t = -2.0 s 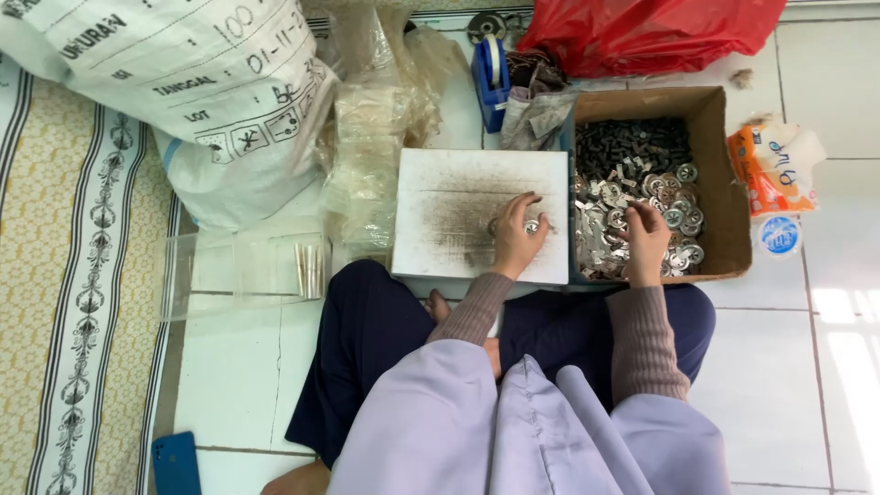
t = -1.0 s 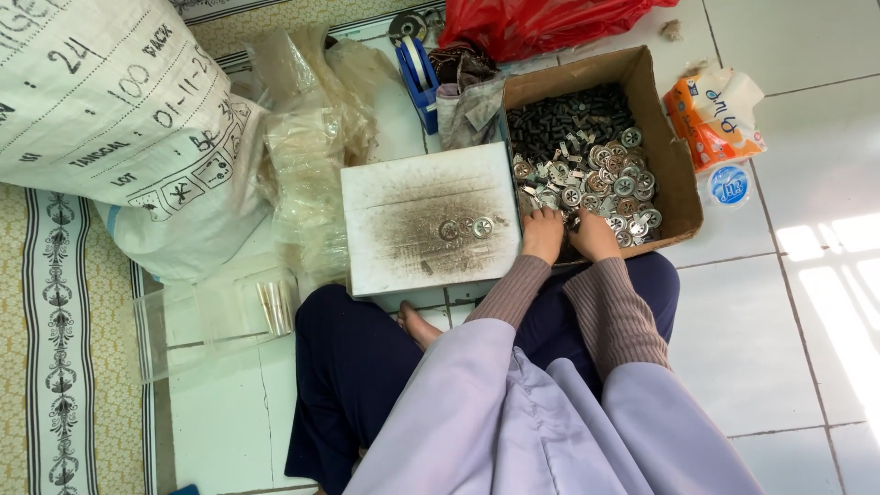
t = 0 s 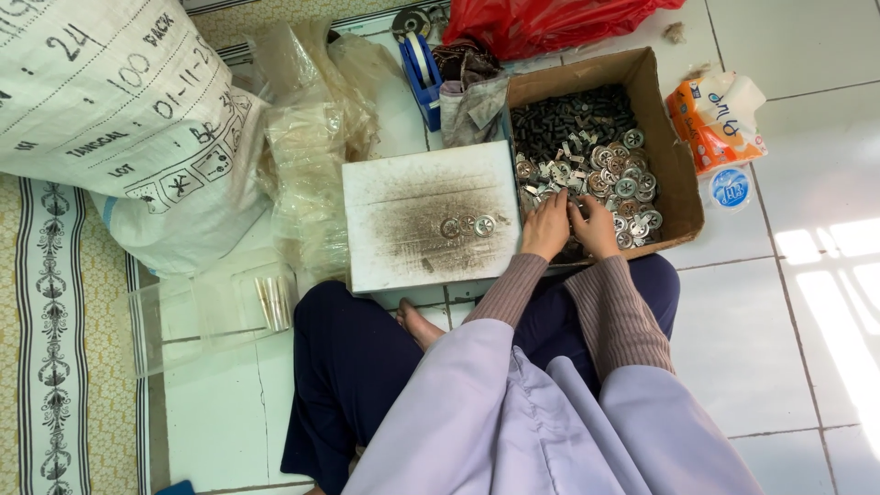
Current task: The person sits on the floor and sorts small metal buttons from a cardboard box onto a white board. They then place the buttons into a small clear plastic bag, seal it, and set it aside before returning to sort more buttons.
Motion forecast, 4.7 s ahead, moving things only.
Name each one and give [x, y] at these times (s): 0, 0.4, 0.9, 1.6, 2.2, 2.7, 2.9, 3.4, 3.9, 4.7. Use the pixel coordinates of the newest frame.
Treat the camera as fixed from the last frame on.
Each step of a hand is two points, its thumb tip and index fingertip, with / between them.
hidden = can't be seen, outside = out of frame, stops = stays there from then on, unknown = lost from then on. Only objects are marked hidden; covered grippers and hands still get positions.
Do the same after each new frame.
round silver metal button: hidden [573, 200] [577, 201] [528, 202] [443, 214] stops
round silver metal button: hidden hidden hidden hidden hidden hidden hidden hidden [570, 196] [492, 207]
left hand: [563, 211]/[565, 190] [569, 199]/[567, 190] [573, 206]/[572, 197] [530, 211]/[525, 200] [438, 214]/[431, 210] [445, 208]/[433, 199] [533, 199]/[531, 186] [552, 225]/[554, 206] [566, 202]/[566, 194] [487, 213]/[483, 204]
right hand: [569, 203]/[571, 198] [577, 203]/[591, 180] [579, 203]/[589, 190] [531, 207]/[537, 198] [453, 215]/[457, 208] [466, 203]/[467, 197] [541, 178]/[541, 168] [551, 222]/[560, 206] [574, 197]/[578, 193] [497, 210]/[504, 200]

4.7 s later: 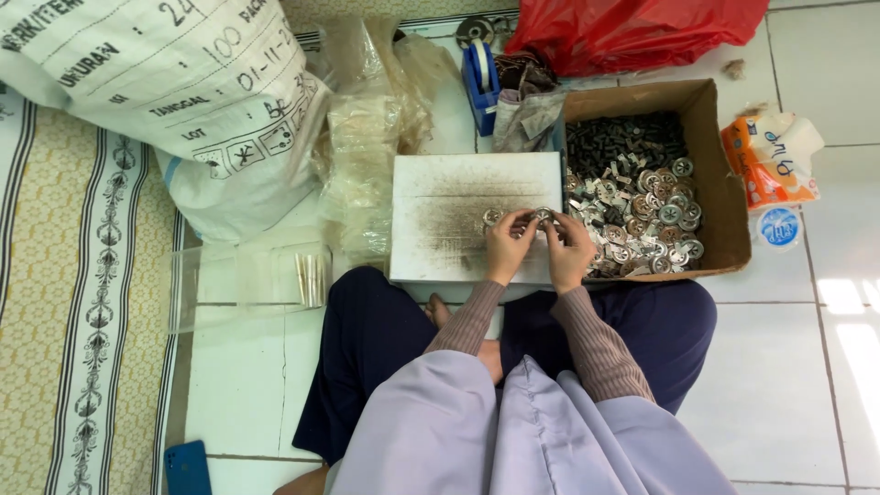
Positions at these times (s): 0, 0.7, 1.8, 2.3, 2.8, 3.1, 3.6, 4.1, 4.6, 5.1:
round silver metal button: [542, 216] [508, 214] stops
round silver metal button: hidden hidden hidden [606, 223] [582, 214] [532, 204] [521, 210] stops
left hand: [537, 220]/[534, 211] [504, 227]/[495, 207] [603, 240]/[608, 232] [600, 232]/[599, 223] [578, 218]/[578, 215] [529, 208]/[528, 202] [513, 225]/[506, 204] [513, 226]/[503, 203] [582, 217]/[591, 198] [590, 244]/[597, 232]
right hand: [547, 218]/[556, 210] [511, 216]/[518, 211] [595, 246]/[598, 243] [606, 225]/[609, 220] [588, 215]/[590, 208] [539, 206]/[541, 198] [530, 205]/[531, 199] [530, 205]/[531, 202] [628, 211]/[632, 204] [600, 255]/[610, 232]

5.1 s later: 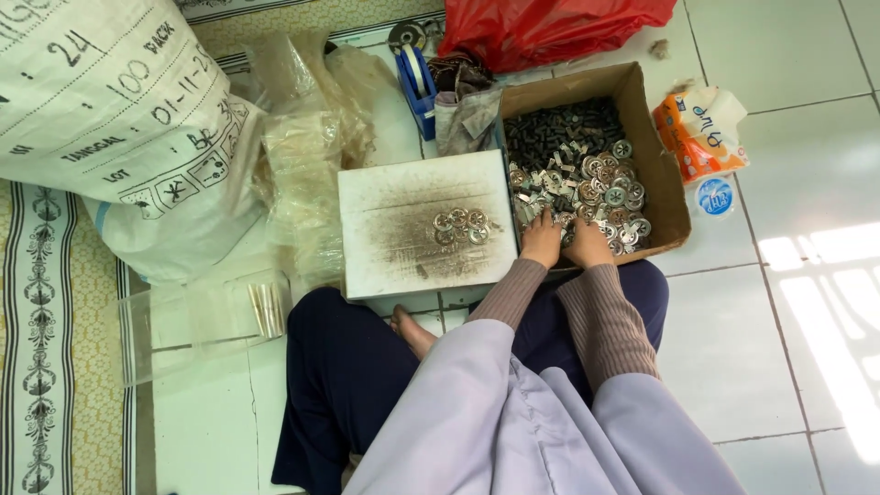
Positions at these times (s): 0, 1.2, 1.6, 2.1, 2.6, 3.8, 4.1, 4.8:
round silver metal button: hidden [558, 207] [456, 199] [435, 204] stops
left hand: [552, 239]/[557, 227] [554, 210]/[552, 206] [449, 201]/[443, 194] [429, 207]/[425, 202] [500, 176]/[495, 164] [568, 207]/[563, 208] [569, 209]/[558, 193] [558, 202]/[558, 199]
right hand: [563, 249]/[570, 224] [554, 213]/[562, 201] [459, 206]/[463, 195] [442, 209]/[448, 195] [559, 184]/[564, 176] [579, 200]/[581, 198] [578, 201]/[577, 192] [562, 200]/[563, 191]

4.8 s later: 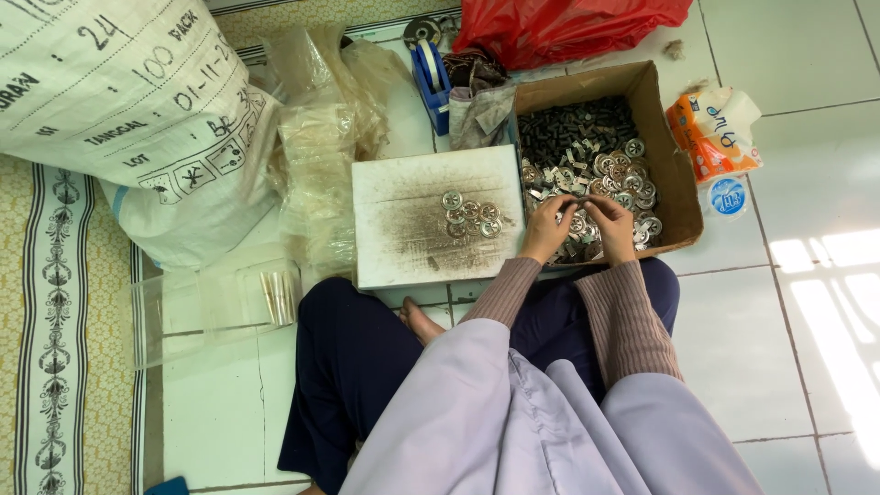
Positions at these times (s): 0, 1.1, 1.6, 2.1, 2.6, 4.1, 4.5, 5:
round silver metal button: [580, 201] [463, 197] stops
round silver metal button: hidden hidden hidden hidden hidden [554, 189] [494, 194] [484, 199]
left hand: [575, 204]/[575, 200] [466, 211]/[458, 193] [467, 212]/[455, 195] [578, 212]/[582, 190] [561, 221]/[565, 212] [549, 192]/[546, 189] [469, 209]/[458, 190] [474, 220]/[467, 201]
right hand: [580, 202]/[581, 193] [470, 194]/[473, 191] [523, 181]/[525, 174] [565, 231]/[578, 214] [568, 216]/[567, 216] [560, 191]/[563, 191] [502, 195]/[504, 189] [494, 199]/[499, 196]

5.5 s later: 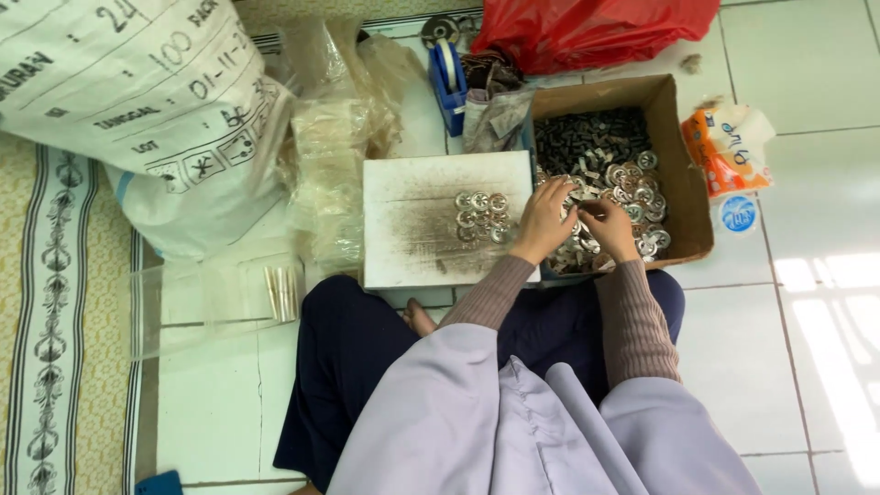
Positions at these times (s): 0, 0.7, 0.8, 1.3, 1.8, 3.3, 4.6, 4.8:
round silver metal button: hidden hidden [583, 223] [601, 214] [527, 215] [417, 230] stops
small clear plastic bag: hidden hidden hidden hidden hidden [320, 219] [379, 220] [416, 227]
left hand: [575, 206]/[579, 186] [564, 229]/[568, 223] [570, 226]/[571, 220] [592, 213]/[583, 213] [522, 218]/[516, 213] [324, 239]/[304, 230] [382, 242]/[356, 237] [392, 248]/[358, 246]
right hand: [575, 211]/[582, 202] [576, 234]/[576, 226] [577, 227]/[578, 222] [599, 213]/[605, 209] [532, 217]/[540, 213] [339, 231]/[325, 227] [408, 224]/[403, 219] [436, 226]/[440, 233]

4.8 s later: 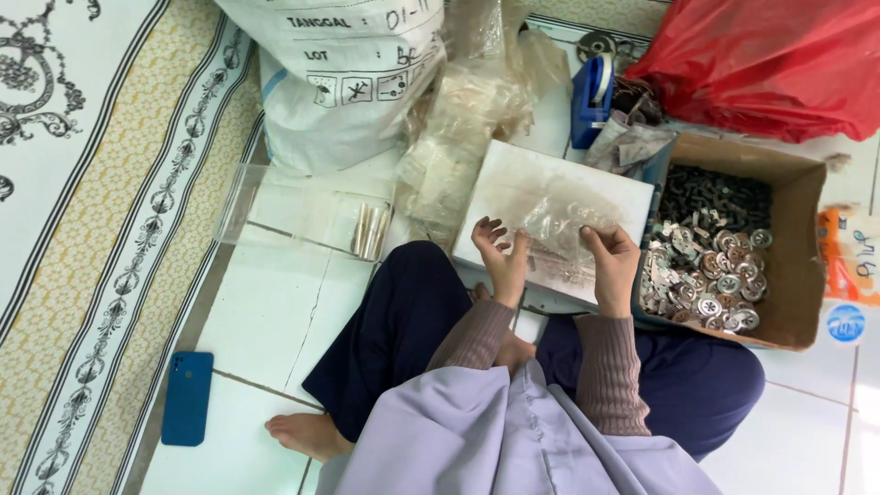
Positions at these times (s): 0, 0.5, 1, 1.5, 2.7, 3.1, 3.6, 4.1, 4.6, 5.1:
small clear plastic bag: [564, 220] [578, 238] [575, 228] [553, 232] [533, 226] [560, 239] [600, 243] [508, 174] [569, 246] [564, 247]
left hand: [522, 232]/[489, 218] [580, 272]/[562, 246] [543, 262]/[542, 240] [538, 255]/[533, 251] [519, 214]/[516, 211] [551, 225]/[546, 222] [588, 225]/[585, 219] [495, 151]/[489, 147] [573, 223]/[566, 219] [562, 226]/[558, 224]
right hand: [585, 226]/[585, 234] [584, 257]/[577, 249] [578, 256]/[567, 259] [561, 261]/[555, 258] [552, 230]/[552, 217] [561, 242]/[573, 223] [631, 250]/[643, 239] [573, 242]/[582, 224] [567, 234]/[570, 227] [576, 230]/[576, 227]

